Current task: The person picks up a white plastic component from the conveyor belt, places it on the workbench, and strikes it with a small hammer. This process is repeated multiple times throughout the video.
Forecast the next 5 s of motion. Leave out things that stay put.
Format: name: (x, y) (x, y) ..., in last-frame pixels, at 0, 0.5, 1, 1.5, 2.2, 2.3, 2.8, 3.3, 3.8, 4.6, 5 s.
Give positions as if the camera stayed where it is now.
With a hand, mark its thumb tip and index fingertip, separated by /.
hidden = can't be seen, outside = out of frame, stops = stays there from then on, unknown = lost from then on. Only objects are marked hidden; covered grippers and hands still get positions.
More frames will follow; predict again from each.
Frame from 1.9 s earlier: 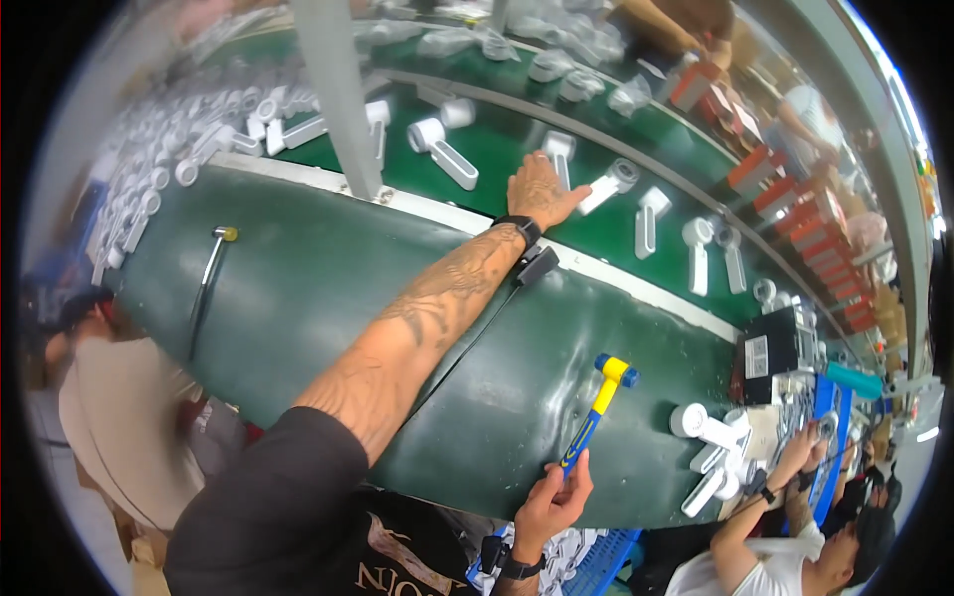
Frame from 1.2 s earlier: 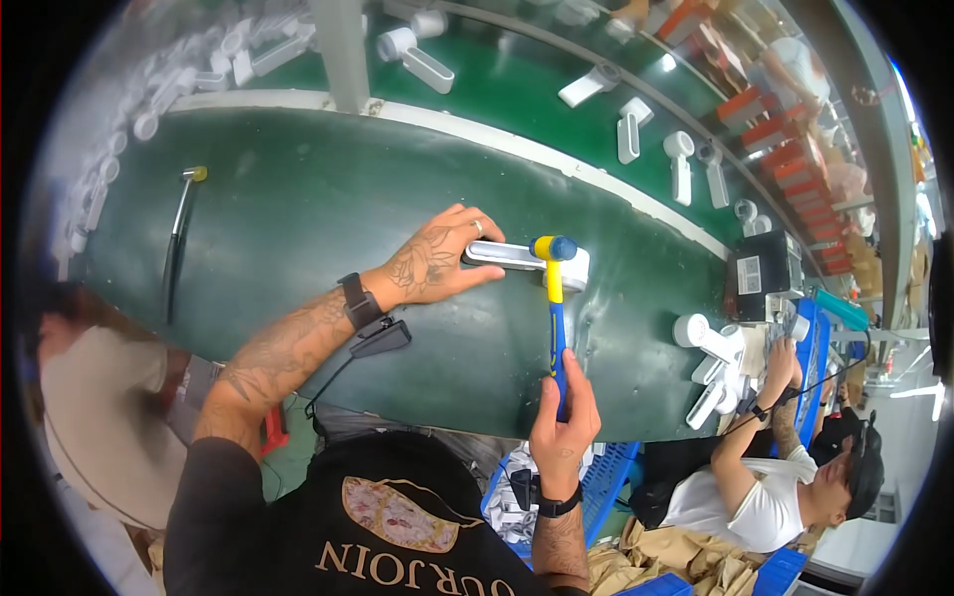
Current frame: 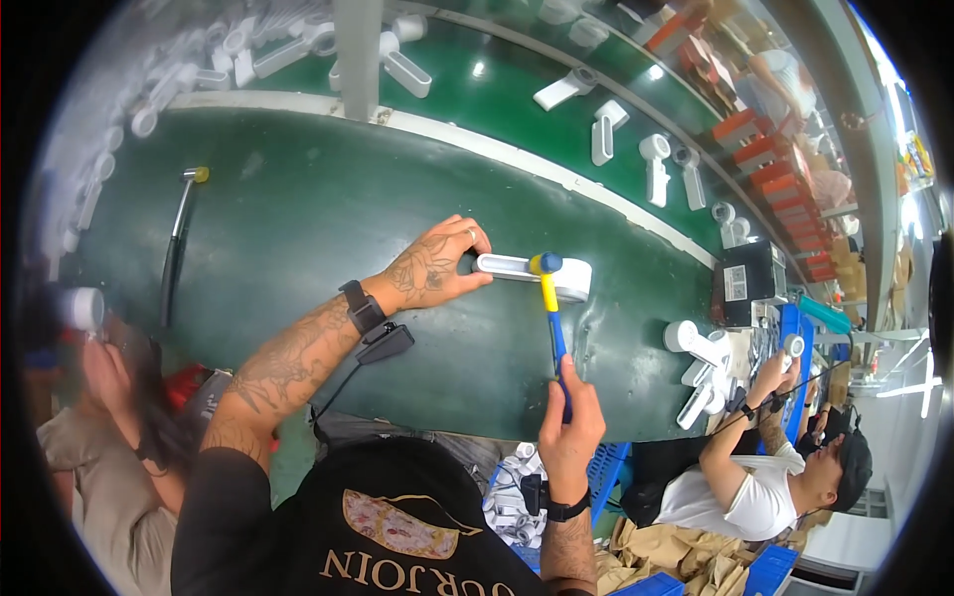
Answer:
blue and yellow hammer: (555, 316) (569, 317) (546, 303) (578, 321) (575, 333) (569, 325) (556, 320) (555, 319) (600, 320) (546, 324) (581, 324)
white plastic component: (531, 271) (530, 271) (523, 259) (467, 106) (443, 41) stops
white plastic component: (607, 131) (607, 131) (607, 131) (607, 131) (596, 191) (567, 267) (544, 282) (543, 281) (539, 277) (542, 263) (491, 147)
left hand: (485, 279)/(484, 256) (494, 285)/(507, 261) (487, 275)/(490, 255) (456, 139)/(437, 129) (548, 180)/(543, 163) (516, 260)/(522, 242) (509, 282)/(507, 260) (498, 284)/(494, 261) (500, 279)/(509, 248) (503, 281)/(498, 264) (482, 174)/(464, 159)
right hand: (557, 389)/(568, 360) (559, 394)/(577, 363) (546, 378)/(554, 348) (557, 383)/(579, 361) (549, 387)/(572, 366) (551, 389)/(572, 366) (557, 386)/(567, 354) (547, 388)/(552, 357) (579, 393)/(595, 364) (543, 391)/(550, 359) (559, 386)/(581, 362)

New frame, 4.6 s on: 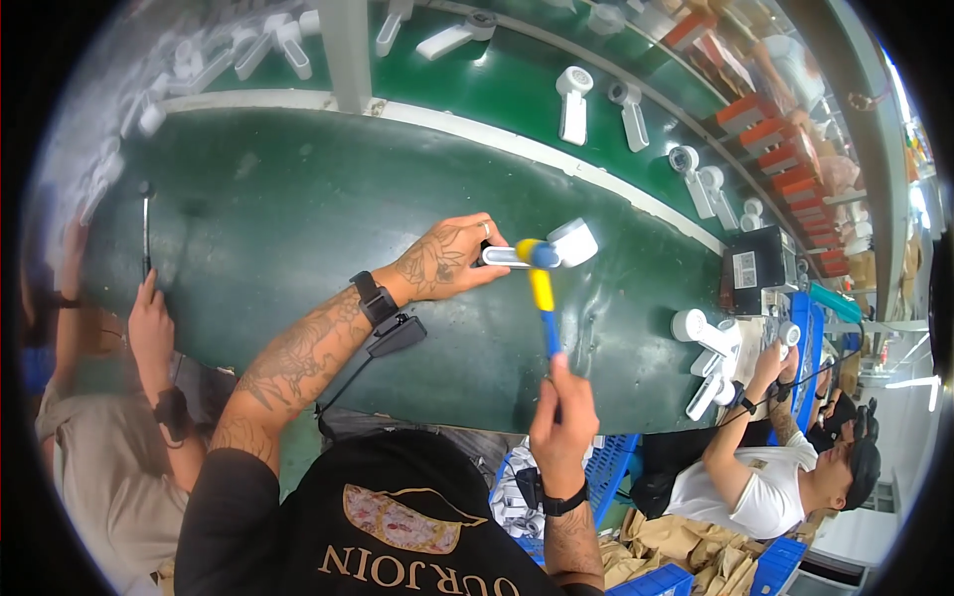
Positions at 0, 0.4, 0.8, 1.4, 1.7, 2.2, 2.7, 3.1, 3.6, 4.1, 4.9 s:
blue and yellow hammer: (547, 313) (585, 312) (575, 312) (560, 311) (548, 318) (518, 307) (542, 314) (576, 326) (559, 315) (521, 309) (574, 309)
white plastic component: (543, 250) (487, 135) (464, 56) stops
white plastic component: (574, 103) (574, 103) (562, 86) (540, 263) (542, 271) (536, 273) (538, 272) (541, 272) (527, 260) (530, 263) (441, 38)
left hand: (503, 270)/(497, 253) (478, 163)/(459, 148) (560, 123)/(532, 106) (506, 273)/(514, 240) (508, 283)/(506, 260) (491, 278)/(484, 258) (490, 278)/(482, 259) (492, 277)/(487, 256) (487, 274)/(493, 250) (490, 272)/(486, 253) (521, 93)/(483, 61)
right hand: (546, 381)/(552, 349) (564, 375)/(585, 351) (554, 374)/(575, 351) (559, 384)/(576, 352) (553, 390)/(564, 355) (532, 386)/(538, 353) (554, 390)/(568, 358) (575, 398)/(586, 370) (559, 391)/(574, 359) (536, 382)/(542, 352) (558, 373)/(578, 349)

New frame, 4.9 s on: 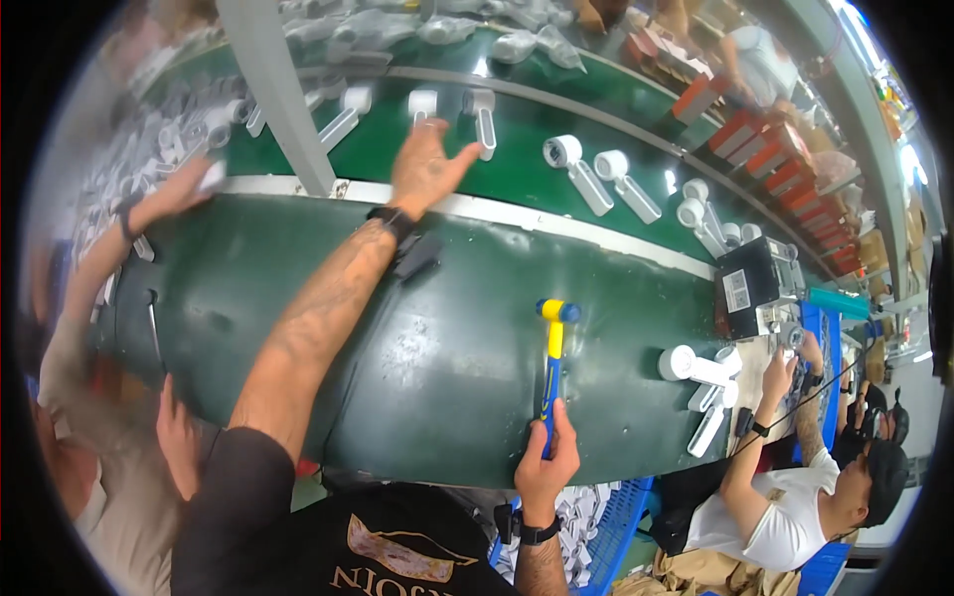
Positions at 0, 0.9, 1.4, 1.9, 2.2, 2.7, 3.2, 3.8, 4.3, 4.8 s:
blue and yellow hammer: (553, 362) (533, 376) (483, 378) (519, 384) (542, 384) (529, 381) (509, 367) (471, 366) (537, 367) (577, 392)
white plastic component: (481, 121) (489, 337) (497, 338) (502, 335) (506, 336) (500, 323) (505, 317) (511, 315) (401, 132) (375, 100)
left hand: (480, 153)/(444, 126) (473, 347)/(467, 327) (458, 347)/(452, 326) (456, 346)/(453, 328) (455, 345)/(452, 328) (456, 343)/(463, 316) (458, 337)/(454, 319) (458, 336)/(450, 318) (404, 171)/(384, 160) (617, 242)/(612, 214)
right hand: (541, 426)/(560, 402) (530, 448)/(539, 417) (508, 447)/(508, 415) (527, 452)/(532, 424) (552, 456)/(563, 426) (536, 454)/(549, 425) (521, 440)/(523, 409) (505, 437)/(500, 406) (533, 433)/(553, 409) (542, 445)/(571, 427)

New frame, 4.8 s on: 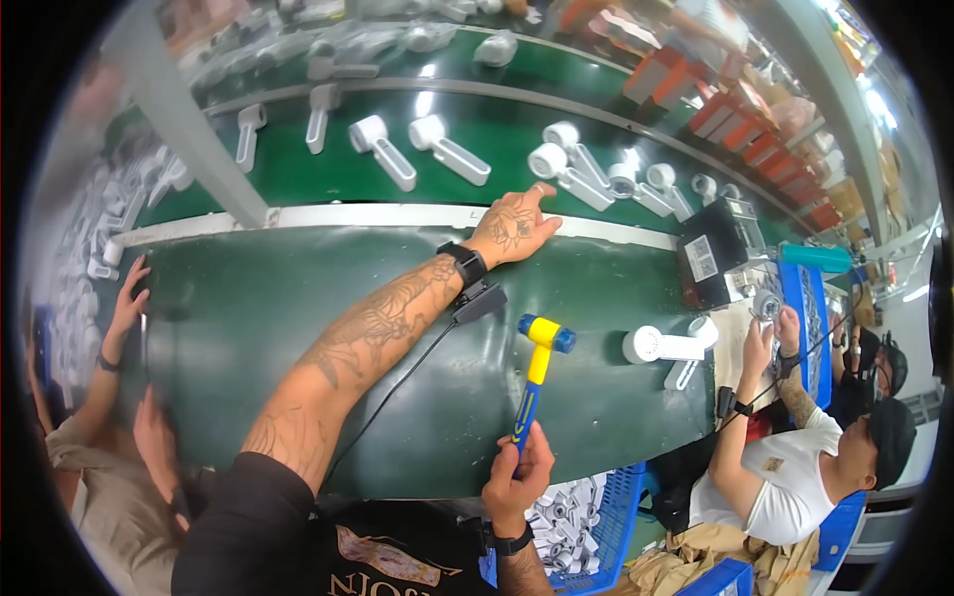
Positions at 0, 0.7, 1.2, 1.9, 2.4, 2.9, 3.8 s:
blue and yellow hammer: (534, 386) (531, 378) (524, 367) (495, 383) (473, 386) (463, 381) (518, 372)
white plastic component: (566, 174) (529, 162) (451, 350) (421, 345) (424, 350) stops
left hand: (556, 225)/(548, 196) (571, 183)/(548, 176) (444, 347)/(453, 294) (424, 352)/(420, 331) (412, 352)/(401, 333) (416, 354)/(403, 335) (412, 353)/(416, 324)
right hand: (506, 444)/(533, 422) (505, 438)/(532, 416) (513, 433)/(533, 407) (494, 453)/(499, 422) (483, 452)/(482, 421) (475, 445)/(470, 414) (516, 451)/(531, 419)

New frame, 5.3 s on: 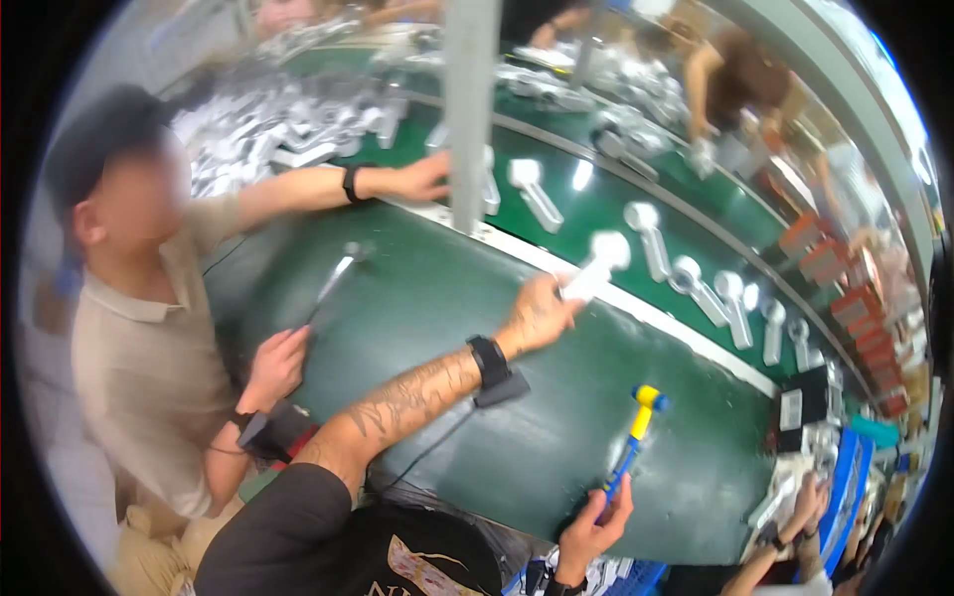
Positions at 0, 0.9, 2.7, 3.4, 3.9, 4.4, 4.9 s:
blue and yellow hammer: (634, 441) (624, 443) (641, 453) (612, 440) (607, 440) (583, 426) (567, 422)
white plastic component: (593, 268) (498, 157) stops
white plastic component: (696, 289) (695, 310) (589, 392) (592, 391) (588, 388) (583, 391) (583, 381)
left hand: (564, 297)/(556, 278) (658, 321)/(671, 306) (551, 392)/(549, 375) (551, 403)/(570, 375) (557, 393)/(561, 370) (554, 395)/(552, 375) (553, 385)/(546, 369)
right hand: (592, 491)/(618, 473) (585, 491)/(616, 475) (604, 510)/(622, 483) (592, 502)/(615, 479) (584, 502)/(606, 478) (573, 494)/(588, 465) (567, 485)/(582, 460)

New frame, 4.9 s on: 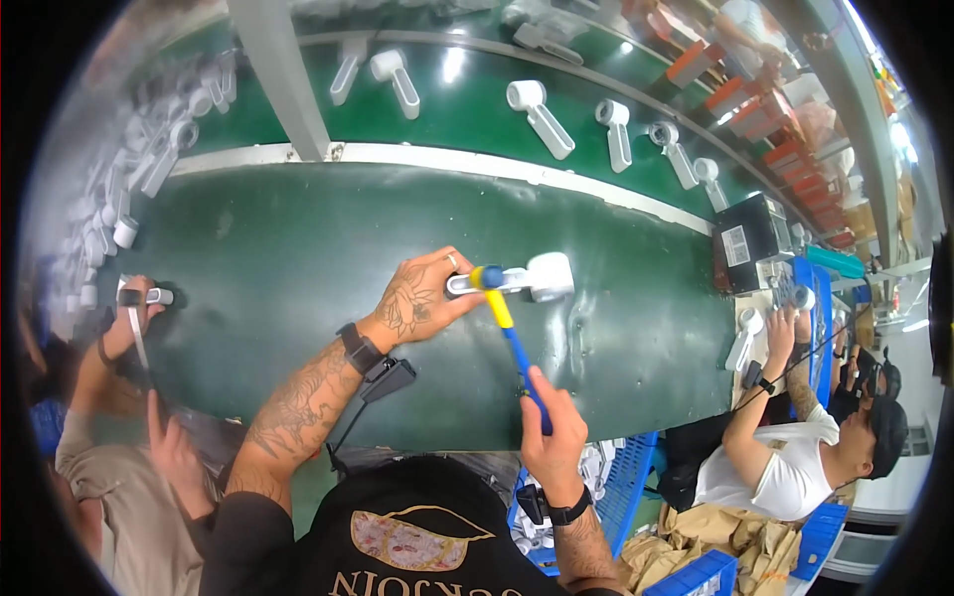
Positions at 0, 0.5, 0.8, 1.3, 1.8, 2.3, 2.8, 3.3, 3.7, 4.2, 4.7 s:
blue and yellow hammer: (508, 331) (582, 324) (585, 333) (578, 326) (580, 336) (537, 338) (517, 332) (549, 334) (589, 345) (558, 334) (552, 332)
white plastic component: (514, 279) (418, 64) stops
white plastic component: (616, 134) (616, 134) (616, 134) (614, 194) (543, 294) (524, 294) (519, 292) (518, 292) (533, 296) (524, 298) (514, 291)
left hand: (480, 294)/(468, 278) (497, 128)/(466, 104) (617, 156)/(584, 127) (568, 200)/(558, 182) (505, 305)/(500, 284) (496, 310)/(490, 285) (482, 307)/(470, 285) (478, 305)/(466, 283) (480, 308)/(479, 281) (483, 317)/(488, 283) (485, 301)/(482, 276)
right hand: (532, 400)/(538, 369) (569, 392)/(591, 366) (564, 393)/(588, 370) (559, 388)/(585, 365) (566, 404)/(588, 375) (552, 411)/(556, 376) (535, 405)/(537, 372) (561, 410)/(573, 377) (579, 414)/(588, 387) (557, 408)/(579, 375) (556, 409)/(569, 377)

